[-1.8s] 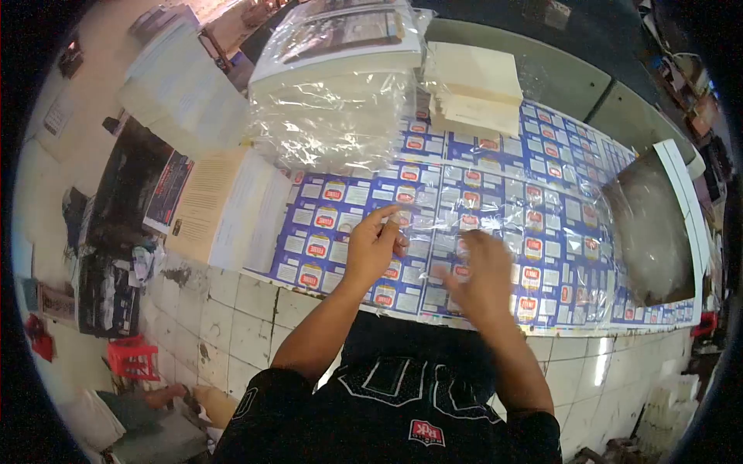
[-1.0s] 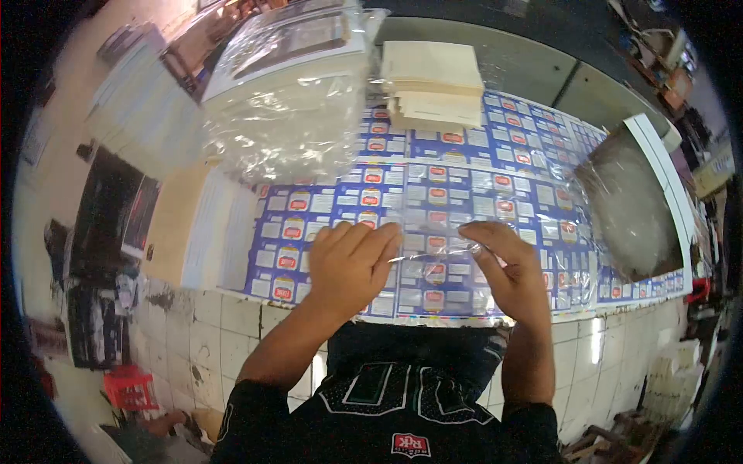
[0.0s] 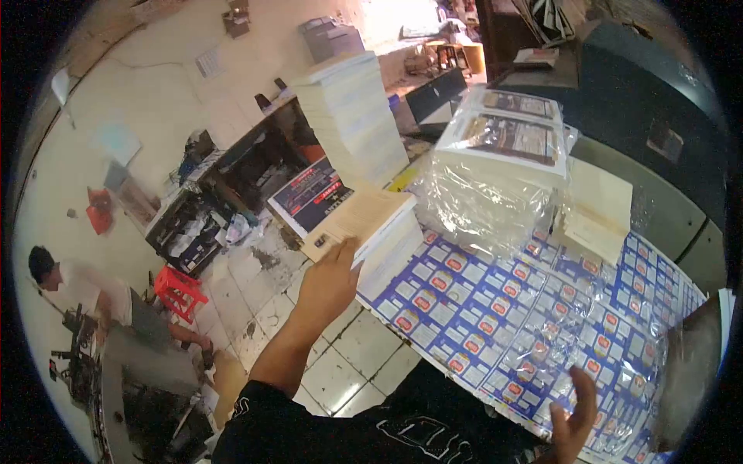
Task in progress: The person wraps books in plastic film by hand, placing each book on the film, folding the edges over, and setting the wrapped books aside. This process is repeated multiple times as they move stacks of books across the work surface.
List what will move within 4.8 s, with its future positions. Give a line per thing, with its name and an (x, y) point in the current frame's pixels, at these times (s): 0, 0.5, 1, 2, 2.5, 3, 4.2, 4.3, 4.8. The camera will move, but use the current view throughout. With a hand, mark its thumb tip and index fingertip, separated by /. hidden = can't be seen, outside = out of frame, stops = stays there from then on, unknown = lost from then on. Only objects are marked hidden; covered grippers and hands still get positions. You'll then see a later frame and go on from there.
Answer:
white paperback book with tan back cover: (358, 223) (568, 431) (540, 454) (544, 409) (553, 386) (546, 353) (578, 311) stops
white paperback book with tan back cover: hidden (356, 226) (356, 226) (356, 226) (356, 226) (356, 226) (536, 412) (548, 429) (521, 428)
clear plastic film sleeve: (543, 336) (561, 326) (564, 340) (556, 351) (561, 357) (557, 329) (564, 331) stops
left hand: (362, 269)/(347, 236) (537, 379)/(556, 343) (550, 363)/(557, 347) (502, 374)/(512, 355) (495, 377)/(502, 354) (490, 380)/(495, 338) (496, 406)/(514, 378) (520, 387)/(538, 354) (537, 341)/(539, 334)
right hand: (553, 404)/(580, 371) (562, 452)/(572, 439) outside/(555, 458) (550, 426)/(556, 417) (534, 415)/(531, 410) (542, 412)/(583, 388) (532, 444)/(552, 421) (547, 450)/(561, 435) (530, 446)/(544, 428)

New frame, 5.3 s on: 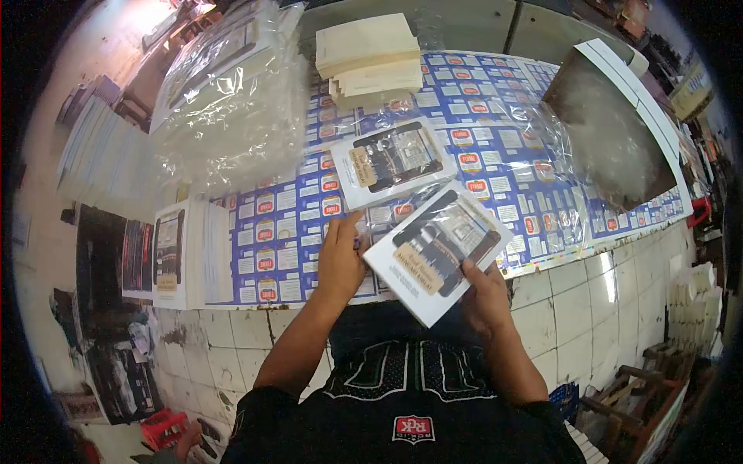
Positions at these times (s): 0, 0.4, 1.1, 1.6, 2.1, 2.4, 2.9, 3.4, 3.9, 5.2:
white paperback book with tan back cover: (391, 160) (391, 160) (391, 160) (391, 160) (365, 142) (399, 267) (245, 66) (205, 14) (244, 14) (244, 14)
white paperback book with tan back cover: (438, 252) (436, 239) (414, 229) (401, 223) (391, 213) (363, 188) hidden (195, 57) (199, 51) (199, 51)
clear plastic film sleeve: (406, 191) (408, 193) (402, 197) (392, 192) (381, 183) (409, 194) hidden (205, 45) (215, 42) (215, 42)
clear plastic film sleeve: hidden hidden hidden hidden hidden hidden hidden hidden (546, 165) (416, 171)
left hand: (363, 237)/(360, 211) (361, 239)/(357, 222) (390, 282)/(348, 228) (375, 281)/(344, 248) (342, 270)/(339, 273) (203, 166)/(229, 202) unknown
right hand: (466, 260)/(466, 242) (462, 247)/(460, 233) (467, 255)/(478, 190) (459, 258)/(475, 202) (467, 247)/(466, 228) (646, 125)/(619, 111) unknown

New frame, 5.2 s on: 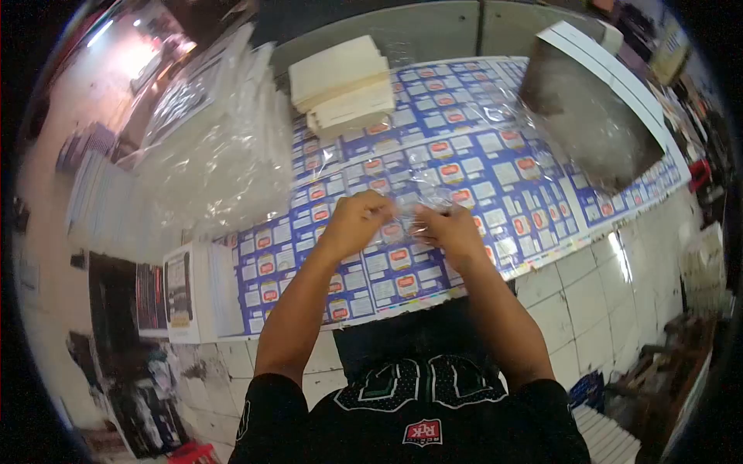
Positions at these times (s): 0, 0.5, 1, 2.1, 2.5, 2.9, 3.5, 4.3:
white paperback book with tan back cover: (179, 292) (184, 287) (408, 300) (478, 324) (442, 323) (450, 312) (448, 295) (448, 260)
clear plastic film sleeve: (395, 191) (385, 213) (385, 213) (405, 220) (418, 217) (422, 214) (428, 206) (411, 215)
left hand: (393, 211)/(389, 201) (222, 284)/(174, 268) (386, 344)/(385, 319) (402, 257)/(401, 248) (403, 239)/(400, 237) (408, 253)/(405, 240) (403, 262)/(408, 230) (371, 268)/(347, 245)
right hand: (419, 207)/(427, 218) (497, 249)/(510, 201) (422, 362)/(415, 301) (499, 329)/(495, 297) (461, 317)/(459, 285) (474, 302)/(472, 280) (477, 282)/(474, 266) (474, 256)/(474, 245)

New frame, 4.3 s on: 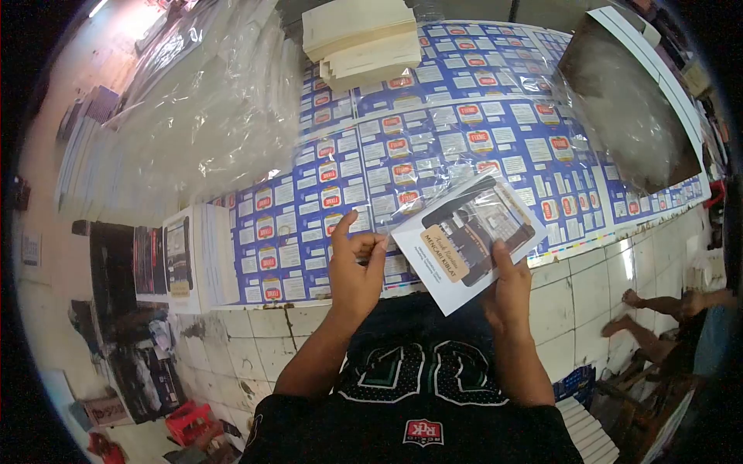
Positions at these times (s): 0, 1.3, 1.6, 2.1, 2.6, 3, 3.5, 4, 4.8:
white paperback book with tan back cover: (469, 239) (399, 210) (398, 195) (389, 158) (391, 121) stops
white paperback book with tan back cover: (179, 260) (179, 260) (179, 260) (179, 260) (179, 260) (201, 260) (542, 281) (485, 314) (476, 329)
clear plastic film sleeve: (435, 186) (392, 184) (395, 184) (404, 205) (394, 177) (395, 192) (422, 182) stops
left hand: (383, 241)/(357, 213) (362, 270)/(333, 245) (349, 258)/(340, 253) (370, 284)/(345, 259) (372, 256)/(342, 217) (221, 297)/(196, 276) (434, 281)/(431, 251) (411, 247)/(407, 240) (417, 245)/(413, 242)
right hand: (500, 239)/(499, 226) (461, 267)/(484, 216) (469, 239)/(474, 214) (487, 268)/(496, 244) (438, 243)/(447, 194) (421, 303)/(419, 255) (561, 294)/(562, 271) (509, 331)/(511, 292) (502, 338)/(498, 292)

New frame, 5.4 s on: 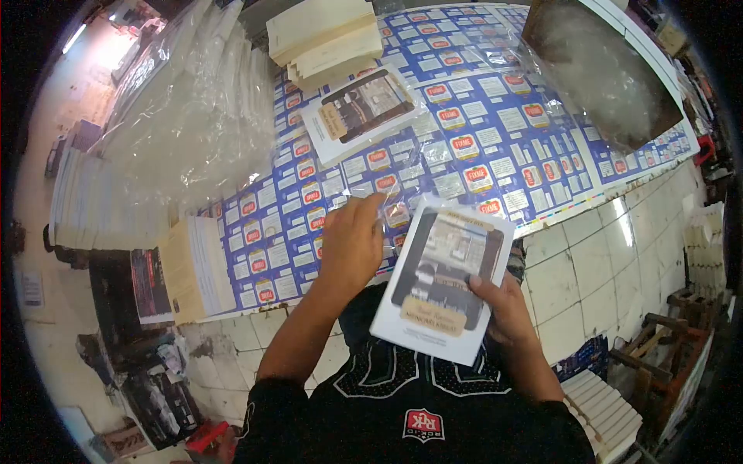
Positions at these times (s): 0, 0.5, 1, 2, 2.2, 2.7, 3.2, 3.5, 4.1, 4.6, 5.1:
white paperback book with tan back cover: (361, 111) (361, 111) (361, 111) (361, 111) (362, 108) (362, 169) (175, 73) (121, 53) (169, 27) stops
white paperback book with tan back cover: (442, 280) (442, 249) (432, 241) (398, 197) (392, 174) (375, 209) (145, 101) (102, 84) (130, 78) stops
clear plastic film sleeve: (389, 162) (390, 169) (387, 166) (381, 157) (379, 146) (382, 205) (165, 88) (121, 68) (150, 60) stops
clear plastic film sleeve: hidden hidden hidden hidden hidden hidden hidden hidden (540, 78) (483, 110) (383, 177)
left hand: (384, 227)/(380, 205) (356, 253)/(336, 224) (356, 265)/(341, 248) (368, 268)/(339, 251) (357, 245)/(338, 239) (217, 258)/(239, 254) unknown
right hand: (473, 277)/(466, 254) (470, 251)/(467, 235) (449, 252)/(450, 237) (470, 231)/(483, 173) (457, 196)/(463, 158) (555, 193)/(561, 170) unknown

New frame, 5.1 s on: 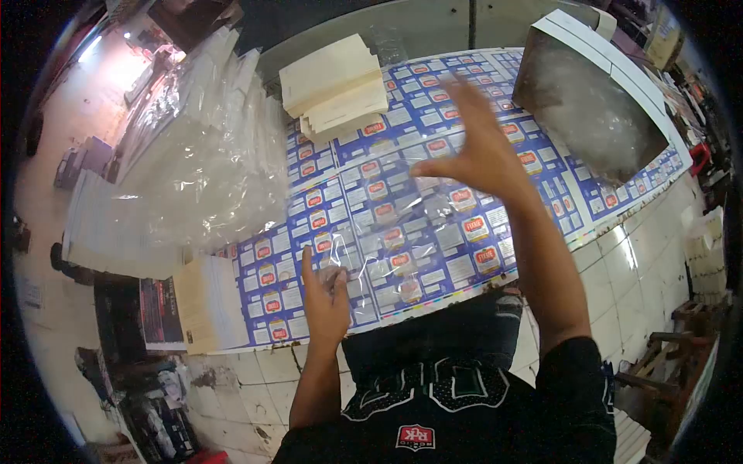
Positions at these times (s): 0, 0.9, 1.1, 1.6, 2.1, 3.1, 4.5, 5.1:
white paperback book with tan back cover: (194, 306) (194, 306) (194, 306) (195, 305) (437, 310) (517, 297) (463, 264) (458, 265)
clear plastic film sleeve: (389, 226) (399, 217) (411, 210) (425, 215) (425, 215) (426, 225) (424, 231) (423, 230)
left hand: (344, 276)/(311, 248) (393, 218)/(381, 205) (391, 225)/(384, 223) (231, 317)/(191, 307) (367, 368)/(365, 336) (428, 258)/(425, 253) (389, 281)/(402, 289) (385, 282)/(397, 288)
right hand: (422, 175)/(440, 104) (444, 225)/(448, 213) (436, 222)/(447, 206) (500, 232)/(514, 186) (457, 369)/(457, 313) (539, 305)/(537, 279) (487, 266)/(486, 253) (484, 265)/(485, 249)

